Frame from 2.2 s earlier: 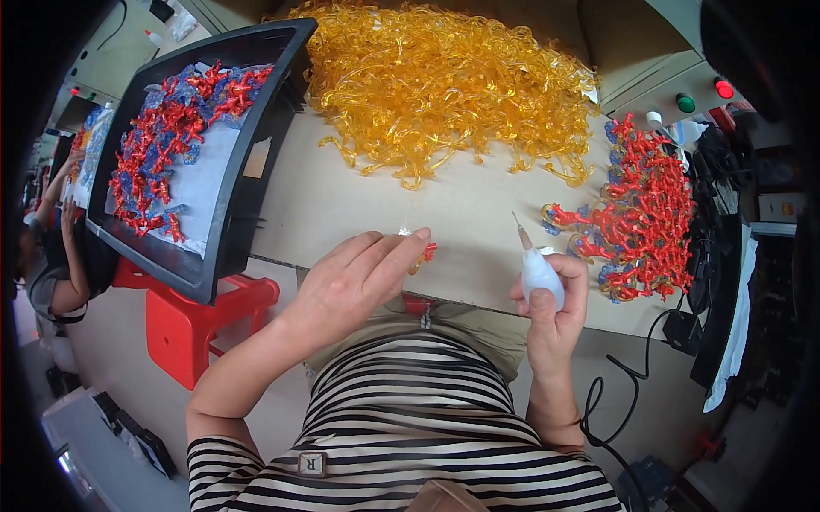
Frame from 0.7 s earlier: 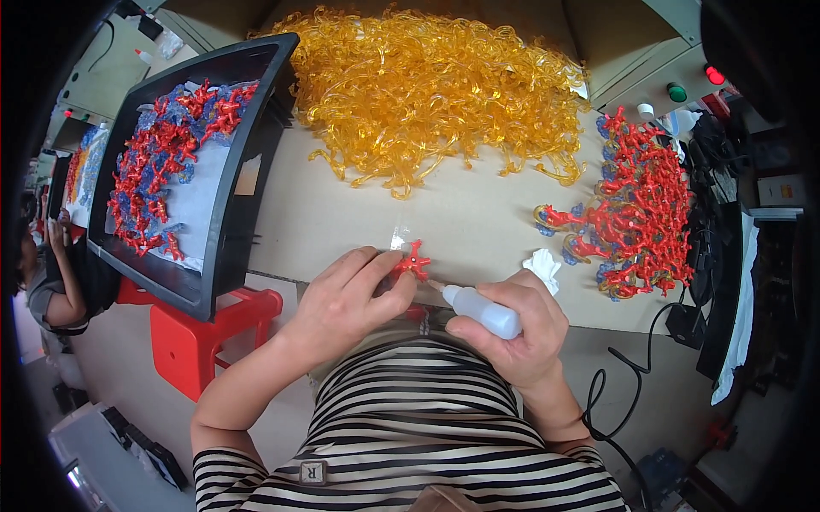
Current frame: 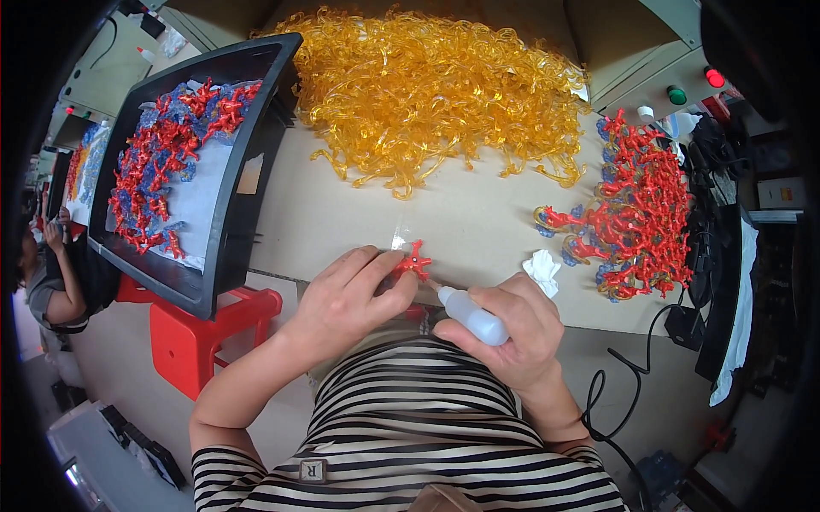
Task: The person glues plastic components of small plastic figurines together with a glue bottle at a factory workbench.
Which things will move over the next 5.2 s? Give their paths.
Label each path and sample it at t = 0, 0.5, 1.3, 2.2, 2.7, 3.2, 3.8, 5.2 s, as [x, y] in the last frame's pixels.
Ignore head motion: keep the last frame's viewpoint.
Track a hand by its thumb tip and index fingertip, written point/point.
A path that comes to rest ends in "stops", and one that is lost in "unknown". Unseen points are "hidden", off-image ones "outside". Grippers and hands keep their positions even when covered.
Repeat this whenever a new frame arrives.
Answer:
white glue bottle: [473, 316] [520, 297] [503, 282] [516, 288] [506, 301] [493, 294] [496, 292] [488, 297]
red figurine with blue base and yellow ribbon: [414, 265] [418, 265] [440, 262] [442, 274] [427, 256] [430, 259] [427, 264] [413, 280]
left hand: [391, 295]/[410, 279] [393, 293]/[403, 268] [413, 296]/[426, 270] [427, 276]/[432, 265] [421, 264]/[415, 253] [429, 268]/[424, 246] [423, 268]/[420, 253] [413, 287]/[404, 269]
right hand: [439, 332]/[479, 297] [496, 297]/[528, 273] [463, 274]/[463, 267] [472, 289]/[472, 276] [461, 293]/[475, 276] [457, 280]/[471, 269] [459, 283]/[472, 272] [452, 286]/[456, 279]

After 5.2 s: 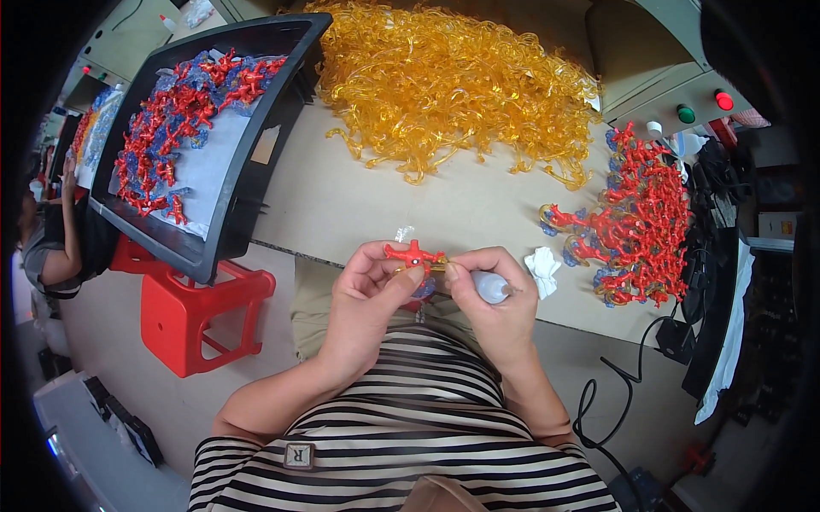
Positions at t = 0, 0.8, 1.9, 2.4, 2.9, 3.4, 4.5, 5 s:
white glue bottle: [489, 287] [493, 285] [503, 278] [501, 280] [500, 279] [473, 313] [494, 277] [509, 288]
red figurine with blue base and yellow ribbon: [416, 264] [416, 266] [424, 276] [422, 276] [422, 275] [409, 249] [442, 263] [417, 266]
left hand: [416, 270]/[409, 252] [416, 276]/[409, 254] [424, 289]/[419, 265] [422, 289]/[417, 264] [423, 286]/[416, 263] [408, 254]/[408, 243] [440, 289]/[441, 231] [409, 281]/[422, 223]
right hand: [454, 273]/[459, 266] [453, 274]/[456, 272] [457, 282]/[449, 272] [455, 281]/[448, 274] [454, 280]/[450, 273] [432, 298]/[438, 273] [485, 266]/[459, 262] [479, 284]/[487, 269]

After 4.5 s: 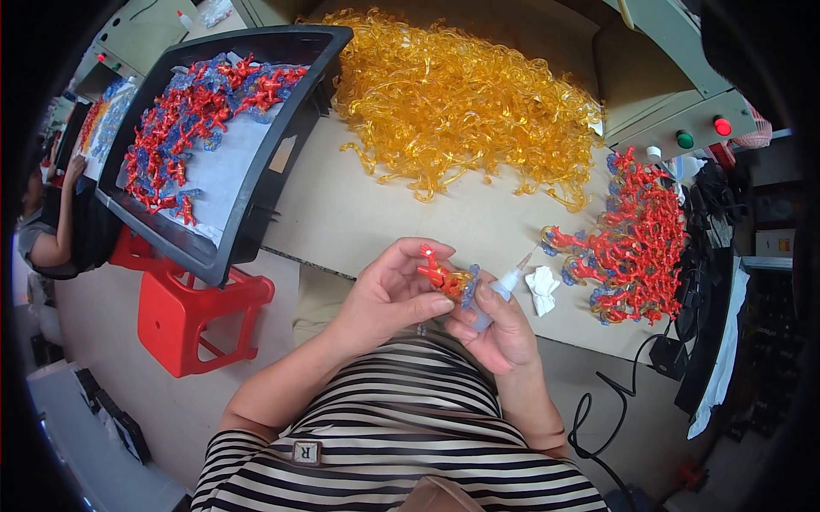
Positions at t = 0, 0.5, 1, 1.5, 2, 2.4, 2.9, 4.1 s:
white glue bottle: [497, 294] [511, 306] [526, 306] [516, 315] [510, 315] [508, 315] [507, 314] [485, 308]
red figurine with blue base and yellow ribbon: [448, 280] [424, 282] [415, 292] [417, 297] [418, 297] [418, 298] [418, 298] [426, 306]
left hand: [446, 304]/[449, 250] [418, 296]/[430, 241] [409, 303]/[419, 257] [409, 307]/[422, 276] [410, 306]/[424, 280] unknown
right hand: [489, 284]/[464, 279] [482, 301]/[490, 287] [528, 329]/[528, 290] [490, 335]/[521, 296] [486, 333]/[516, 297] [481, 332]/[514, 297] [479, 332]/[513, 297] [447, 314]/[444, 310]

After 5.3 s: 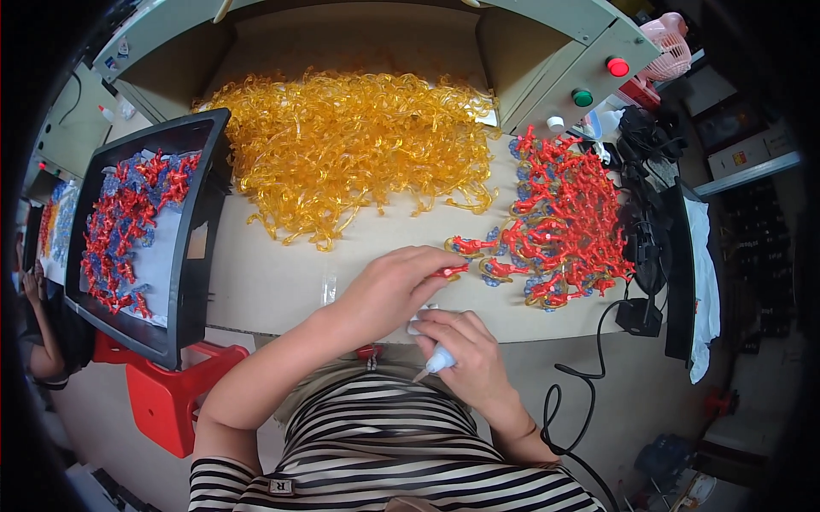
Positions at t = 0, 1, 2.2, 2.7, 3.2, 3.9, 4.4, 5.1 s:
white glue bottle: [441, 358] [358, 237] [382, 278] [386, 297] [394, 329] [417, 326] [412, 327] [420, 321]
red figurine with blue base and yellow ribbon: [451, 271] [469, 275] stops
red figurine with blue base: hidden [145, 304] [274, 313] [323, 382] [301, 388] [309, 332] [322, 309] [312, 312]
curved yellow plastic ribbon piece: hidden hidden [351, 262] [348, 290] [343, 336] [356, 322] [355, 308] [366, 301]
crumpled white tissue: [420, 320] [436, 288] stops
left hand: [445, 283]/[459, 261] [133, 292]/[136, 274] [259, 301]/[281, 294] [330, 330]/[343, 332] [316, 350]/[310, 352] [286, 325]/[320, 310] [309, 314]/[341, 292] [320, 326]/[329, 292]
right hand: [428, 343]/[426, 326] [353, 232]/[347, 205] [371, 279]/[374, 258] [348, 312]/[351, 305] [359, 328]/[354, 308] [380, 347]/[373, 336] [372, 335]/[369, 317] [379, 326]/[378, 309]

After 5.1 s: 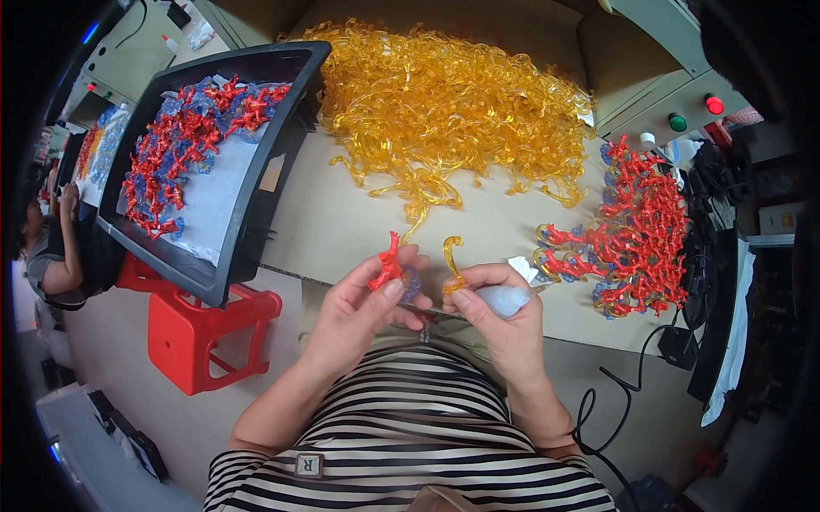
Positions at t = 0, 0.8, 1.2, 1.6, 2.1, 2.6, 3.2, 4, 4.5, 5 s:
white glue bottle: [504, 300] [505, 299] [502, 300] [497, 303] [497, 300] [502, 297] [510, 280] [501, 278] stops
red figurine with blue base: [392, 269] [411, 267] [424, 267] [431, 266] [436, 267] [446, 260] [437, 246] [442, 257] [451, 257] [449, 254]
curved yellow plastic ribbon piece: [452, 268] [438, 277] [432, 283] [427, 284] [425, 284] [434, 280] [426, 262] [424, 272] [435, 265] [433, 263]
left hand: [400, 285]/[412, 251] [409, 295]/[425, 278] [417, 294]/[435, 283] [419, 294]/[436, 279] [423, 289]/[437, 276] [433, 287]/[448, 271] [426, 268]/[443, 275] [427, 271]/[441, 288] [441, 277]/[452, 284] [440, 285]/[455, 279]
right hand: [462, 296]/[463, 278] [461, 297]/[463, 278] [459, 296]/[462, 278] [455, 299]/[459, 283] [461, 292]/[465, 276] [464, 287]/[469, 275] [472, 273]/[469, 261] [468, 283]/[461, 273] [458, 287]/[463, 286] [462, 282]/[461, 274]

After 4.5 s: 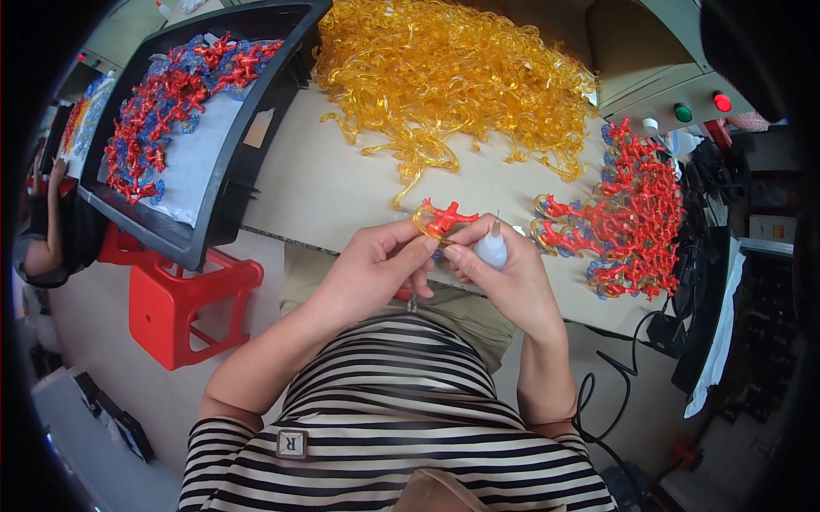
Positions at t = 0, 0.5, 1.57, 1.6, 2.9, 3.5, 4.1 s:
white glue bottle: [492, 250] [494, 251] [507, 251] [504, 251] [491, 258] [507, 254] [476, 270]
red figurine with blue base: [445, 223] [444, 219] [426, 220] [425, 220] [418, 216] [418, 216] [429, 227]
curved yellow plastic ribbon piece: [428, 230] [426, 229] [404, 233] [404, 233] [397, 229] [397, 229] [405, 243]
left hand: [434, 243]/[444, 252] [433, 252]/[448, 246] [421, 247]/[436, 235] [421, 247]/[435, 229] [417, 238]/[430, 243] [415, 240]/[427, 246] [419, 257]/[438, 255]
right hand: [452, 255]/[457, 254] [456, 250]/[455, 241] [470, 255]/[476, 232] [471, 254]/[478, 232] [463, 271]/[497, 244] [481, 265]/[508, 246] [448, 263]/[450, 243]

